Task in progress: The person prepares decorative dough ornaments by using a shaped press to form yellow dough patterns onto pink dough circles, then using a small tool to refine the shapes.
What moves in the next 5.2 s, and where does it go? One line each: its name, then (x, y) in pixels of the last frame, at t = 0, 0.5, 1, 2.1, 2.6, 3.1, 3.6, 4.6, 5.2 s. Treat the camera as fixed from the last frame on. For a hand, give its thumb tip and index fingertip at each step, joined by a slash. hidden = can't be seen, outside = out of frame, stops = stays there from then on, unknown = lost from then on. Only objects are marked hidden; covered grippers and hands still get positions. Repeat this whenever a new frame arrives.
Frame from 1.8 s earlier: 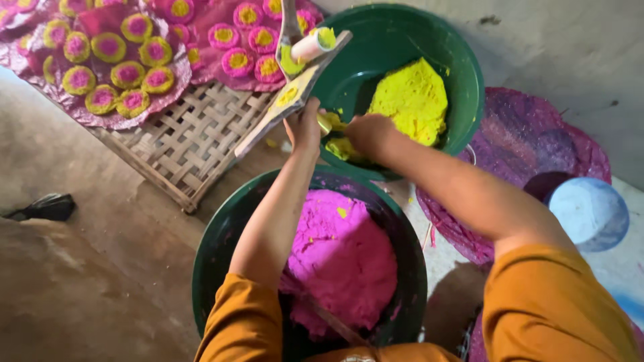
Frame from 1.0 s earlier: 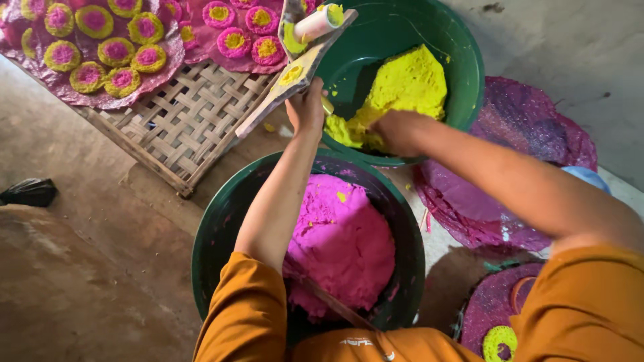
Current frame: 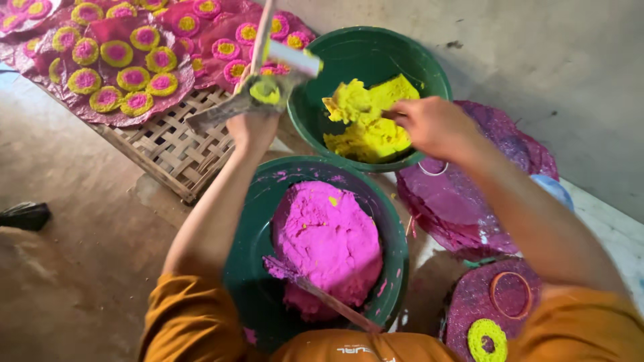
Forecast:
wooden dough press with brass barrel: (262, 90) (332, 198) (313, 213) (305, 216) (296, 218) (292, 216) (307, 224) (280, 169) (234, 116)
wooden spatula with yellow dough: (387, 114) (393, 197) (415, 197) (385, 222) (428, 217) (385, 228) (372, 229) (350, 172) (407, 141)
left hand: (287, 107)/(265, 80) (341, 222)/(342, 184) (331, 231)/(334, 205) (321, 230)/(320, 186) (304, 227)/(303, 181) (303, 236)/(300, 194) (318, 241)/(322, 206) (298, 180)/(290, 157) (252, 147)/(250, 127)
right hand: (395, 123)/(389, 116) (359, 229)/(363, 223) (380, 248)/(382, 244) (351, 258)/(356, 251) (404, 268)/(394, 249) (380, 274)/(377, 256) (330, 259)/(331, 245) (350, 212)/(346, 187) (405, 166)/(409, 166)

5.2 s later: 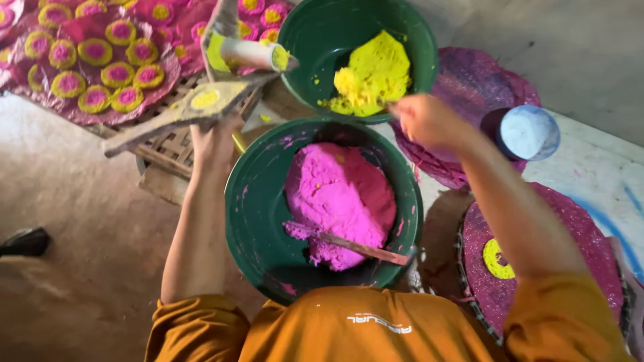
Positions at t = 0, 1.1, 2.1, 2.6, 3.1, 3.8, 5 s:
wooden dough press with brass barrel: (216, 90) (511, 326) outside outside outside (629, 258) outside
wooden spatula with yellow dough: (387, 104) (370, 68) stops
orange ring mold: (509, 208) (509, 208) (509, 208) (550, 244) (609, 260) (609, 260) (570, 249)
round woven tray with magenta mesh sheet: (543, 263) (543, 263) (580, 256) outside stops
left hand: (240, 119)/(234, 100) (493, 341)/(501, 327) (491, 235)/(475, 214) (543, 274)/(555, 262) (616, 212)/outside (554, 179)/(567, 184) (542, 274)/(560, 213)
right hand: (391, 115)/(395, 117) outside/(587, 347) outside outside outside/(642, 332) outside outside

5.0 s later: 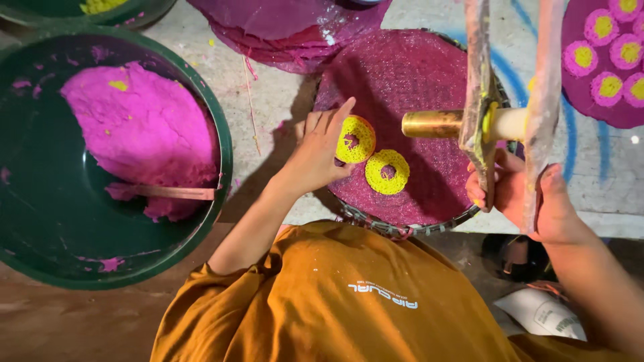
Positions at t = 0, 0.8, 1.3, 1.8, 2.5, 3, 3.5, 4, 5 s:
wooden dough press with brass barrel: (493, 123) (409, 107) (372, 78) (368, 61) (501, 76) (533, 133) (571, 151) (549, 160) (270, 315)
orange ring mold: (353, 139) (359, 99) (359, 99) (359, 99) (357, 91) (359, 92) (402, 66) (354, 96) (354, 96)
left hand: (353, 169)/(349, 97) (309, 5)/(369, 1) (275, 4)/(302, 23) outside/(299, 8) (365, 118)/(344, 53) (365, 117)/(346, 60) (393, 85)/(380, 25) (315, 102)/(312, 83) (232, 305)/(255, 271)
right hand: (567, 169)/(473, 163) (462, 111)/(433, 144) (411, 81)/(420, 124) (403, 75)/(408, 94) (552, 116)/(480, 125) (566, 183)/(499, 157) (588, 211)/(522, 181) (566, 212)/(501, 184) (313, 346)/(317, 290)

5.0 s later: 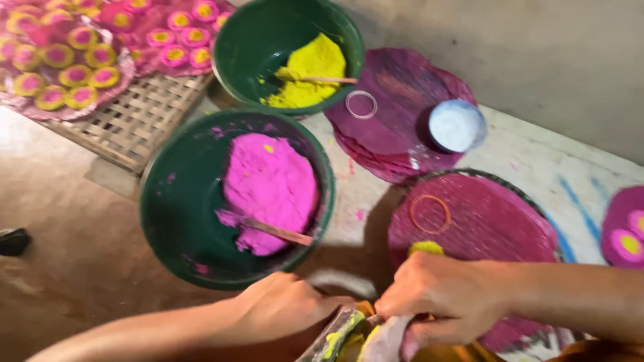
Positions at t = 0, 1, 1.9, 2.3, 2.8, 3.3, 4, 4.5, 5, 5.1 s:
wooden dough press with brass barrel: (360, 337) (218, 131) (289, 141) (333, 156) (359, 196) (343, 176) (258, 107) (237, 81) (340, 87) (359, 115)
wooden spatula with yellow dough: (320, 79) (308, 86) (374, 142) (402, 153) (431, 208) (423, 182) (304, 140) (287, 127) (299, 74) (299, 74)
left hand: (320, 325)/(341, 305) (228, 159)/(226, 148) (290, 168)/(300, 148) (354, 169)/(349, 129) (364, 211)/(372, 188) (355, 192)/(358, 160) (279, 115)/(263, 82) (253, 94)/(222, 61) (315, 140)/(336, 122) (337, 156)/(356, 133)
right hand: (412, 355)/(411, 323) (305, 92)/(314, 86) (391, 154)/(378, 144) (423, 161)/(412, 156) (402, 221)/(402, 208) (402, 199)/(397, 186) (323, 162)/(310, 130) (305, 143)/(300, 129) (383, 52)/outside (408, 77)/(434, 13)

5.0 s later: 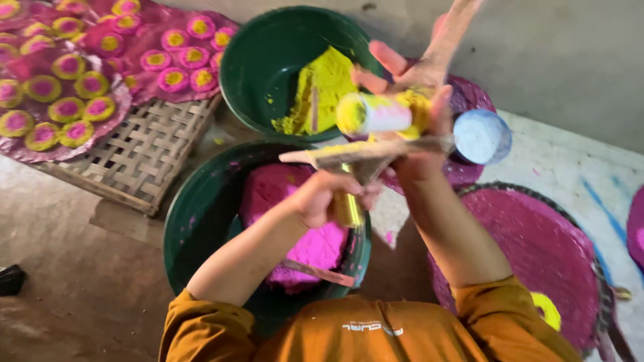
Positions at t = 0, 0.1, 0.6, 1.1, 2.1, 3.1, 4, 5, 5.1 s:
wooden dough press with brass barrel: (377, 136) (408, 172) (438, 284) (574, 230) (585, 262) (499, 247) (515, 247) (576, 247) (538, 236)
orange ring mold: (465, 233) (465, 233) (465, 233) (465, 233) (486, 256) (492, 260) (492, 260) (488, 215) (489, 218)
left hand: (349, 190)/(368, 166) (379, 210)/(396, 182) (431, 289)/(440, 270) (498, 215)/(515, 189) (477, 263)/(471, 233) (424, 187)/(436, 188) (451, 184)/(472, 186) (497, 210)/(487, 172) (487, 173)/(500, 161)
right hand: (437, 107)/(431, 43) (481, 145)/(495, 65) (474, 316)/(497, 298) (617, 316)/(554, 258) outside/(566, 296) (550, 260)/(537, 294) (563, 262)/(551, 294) outside/(565, 273) (604, 256)/(543, 270)

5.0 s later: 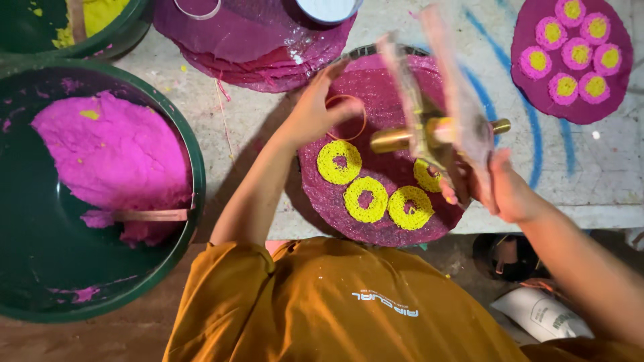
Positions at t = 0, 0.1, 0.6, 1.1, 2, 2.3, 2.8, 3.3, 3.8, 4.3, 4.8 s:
wooden dough press with brass barrel: (441, 131) (400, 130) (348, 101) (353, 87) (505, 127) (533, 171) (529, 186) (522, 181) (530, 179) (448, 134) (386, 61)
orange ring mold: (345, 118) (344, 122) (344, 122) (344, 122) (353, 118) (352, 120) (352, 123) (359, 120) (399, 99) (384, 91) (384, 91)
left hand: (358, 108)/(347, 60) (325, 64)/(350, 41) (251, 38)/(275, 50) (271, 17)/(285, 36) (364, 139)/(366, 125) (364, 118)/(367, 118) (347, 131)/(352, 123) (365, 138)/(347, 91) (392, 106)/(398, 85) (402, 67)/(418, 48) outside/(336, 5)
right hand: (504, 152)/(437, 161) (463, 136)/(417, 163) (387, 102)/(401, 146) (388, 98)/(395, 125) (551, 171)/(472, 158) (565, 220)/(491, 196) (558, 234)/(489, 202) (548, 235)/(485, 204) (553, 228)/(488, 196) (485, 156)/(445, 162) (423, 63)/(425, 96)

